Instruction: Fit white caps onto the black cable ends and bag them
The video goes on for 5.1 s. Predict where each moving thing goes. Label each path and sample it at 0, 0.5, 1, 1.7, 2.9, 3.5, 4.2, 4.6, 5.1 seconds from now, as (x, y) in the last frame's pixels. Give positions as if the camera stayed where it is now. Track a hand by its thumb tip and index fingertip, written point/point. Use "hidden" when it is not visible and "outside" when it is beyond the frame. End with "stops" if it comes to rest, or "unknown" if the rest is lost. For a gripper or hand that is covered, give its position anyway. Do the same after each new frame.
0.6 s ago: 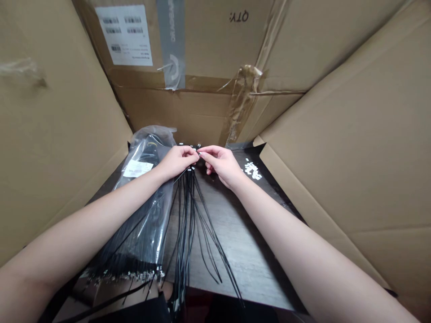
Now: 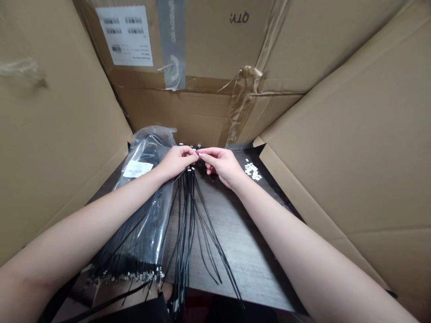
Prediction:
right hand: (198, 155)/(196, 154) (197, 158)/(197, 154) (197, 156)/(196, 154) (200, 158)/(202, 155) (197, 156)/(200, 158) (198, 158)/(201, 160) (198, 157)/(200, 159) (200, 159)/(201, 162) (202, 160)/(199, 163)

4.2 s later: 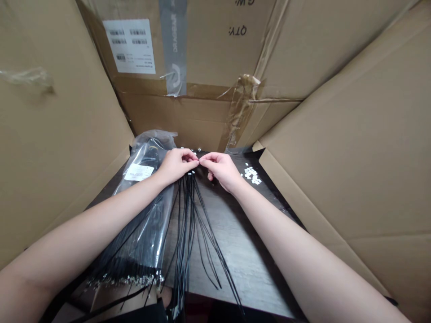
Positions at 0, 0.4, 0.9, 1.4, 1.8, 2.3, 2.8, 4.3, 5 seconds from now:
small white cap: (199, 161) (200, 163) (200, 164) (200, 162) (205, 164) (210, 167) (216, 169) (201, 159) (203, 157)
right hand: (198, 161)/(200, 163) (201, 163)/(202, 166) (203, 164)/(199, 167) (202, 162)/(199, 166) (208, 164)/(199, 161) (207, 156)/(202, 156) (218, 148)/(215, 152) (199, 160)/(203, 155) (200, 156)/(207, 153)

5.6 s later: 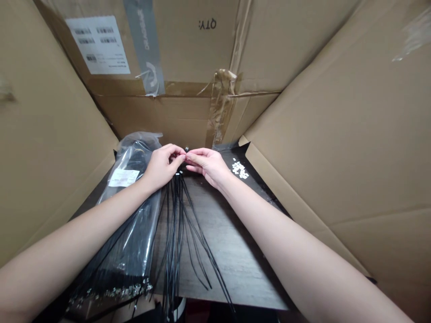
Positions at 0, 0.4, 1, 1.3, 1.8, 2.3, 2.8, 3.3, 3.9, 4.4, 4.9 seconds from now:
right hand: (184, 154)/(190, 153) (183, 152)/(184, 161) stops

